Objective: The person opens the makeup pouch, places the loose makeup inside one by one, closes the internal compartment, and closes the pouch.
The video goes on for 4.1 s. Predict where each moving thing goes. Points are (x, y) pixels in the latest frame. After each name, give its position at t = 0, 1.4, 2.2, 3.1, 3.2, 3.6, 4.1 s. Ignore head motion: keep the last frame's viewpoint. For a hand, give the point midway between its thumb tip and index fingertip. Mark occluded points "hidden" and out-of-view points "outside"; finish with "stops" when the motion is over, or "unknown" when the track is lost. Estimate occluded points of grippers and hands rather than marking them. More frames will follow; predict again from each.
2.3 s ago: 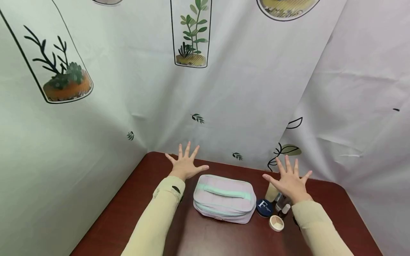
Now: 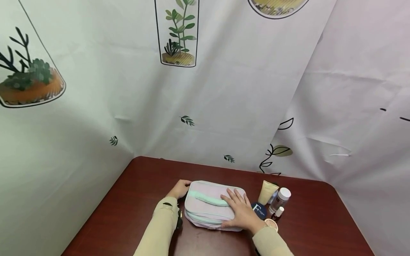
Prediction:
left hand: (190, 188) (183, 194) (180, 201) (191, 203) (190, 201) (192, 193) (193, 193)

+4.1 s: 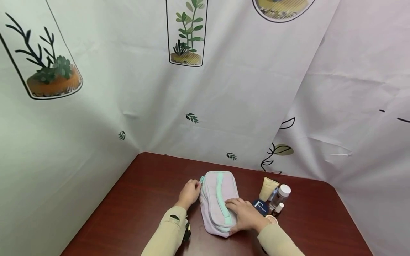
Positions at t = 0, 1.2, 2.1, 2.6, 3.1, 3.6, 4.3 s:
lilac makeup pouch with mint lining: (219, 203) (220, 196) (218, 195) (217, 192) (217, 188) (216, 185) (216, 184)
left hand: (197, 189) (198, 201) (194, 216) (192, 211) (193, 206) (195, 202) (204, 203)
right hand: (224, 222) (222, 211) (227, 208) (226, 198) (224, 192) (221, 189) (218, 189)

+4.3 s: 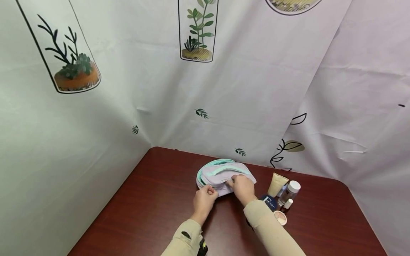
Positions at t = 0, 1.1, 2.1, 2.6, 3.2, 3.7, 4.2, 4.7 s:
lilac makeup pouch with mint lining: (224, 178) (229, 193) (231, 192) (229, 194) stops
left hand: (212, 196) (200, 196) (204, 197) (209, 193) (197, 189) (199, 180) (203, 167) (203, 168)
right hand: (226, 183) (243, 194) (245, 202) (240, 199) (248, 197) (249, 188) (252, 175) (260, 180)

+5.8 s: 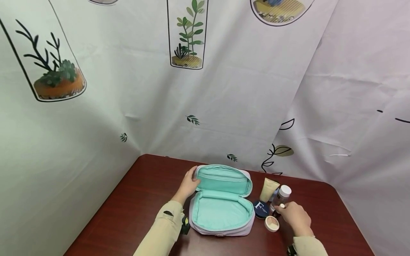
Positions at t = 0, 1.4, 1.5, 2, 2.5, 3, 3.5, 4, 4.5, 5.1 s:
small brown bottle with white cap: (279, 211) (248, 191) (245, 190) (239, 189) (233, 184) (219, 177) (213, 175) (209, 177) (206, 181) (203, 181)
right hand: (279, 215) (247, 193) (245, 192) (238, 187) (230, 182) (219, 176) (212, 174) (209, 176) (204, 181) (204, 183)

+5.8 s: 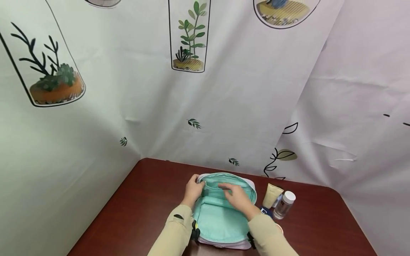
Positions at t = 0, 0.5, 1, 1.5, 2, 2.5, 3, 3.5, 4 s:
navy round compact with letter F: (267, 213) (267, 213) (267, 213) (264, 217) (263, 217) (258, 205) (242, 192) (228, 187) (219, 187)
right hand: (219, 190) (268, 177) (261, 203) (262, 220) (259, 217) (252, 207) (237, 191) (225, 185) (217, 187)

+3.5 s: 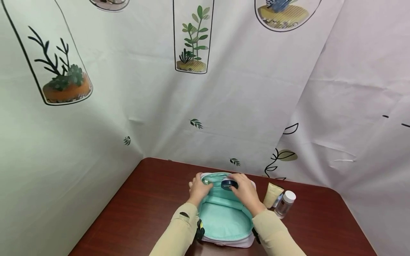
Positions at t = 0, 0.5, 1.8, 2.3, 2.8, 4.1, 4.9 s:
navy round compact with letter F: (229, 185) (221, 186) (220, 190) stops
small round cream powder compact: (276, 229) (276, 229) (276, 229) (276, 229) (275, 229) (239, 187) (238, 190)
right hand: (226, 184) (218, 186) (225, 194) (265, 218) (271, 232) (234, 186) (235, 192)

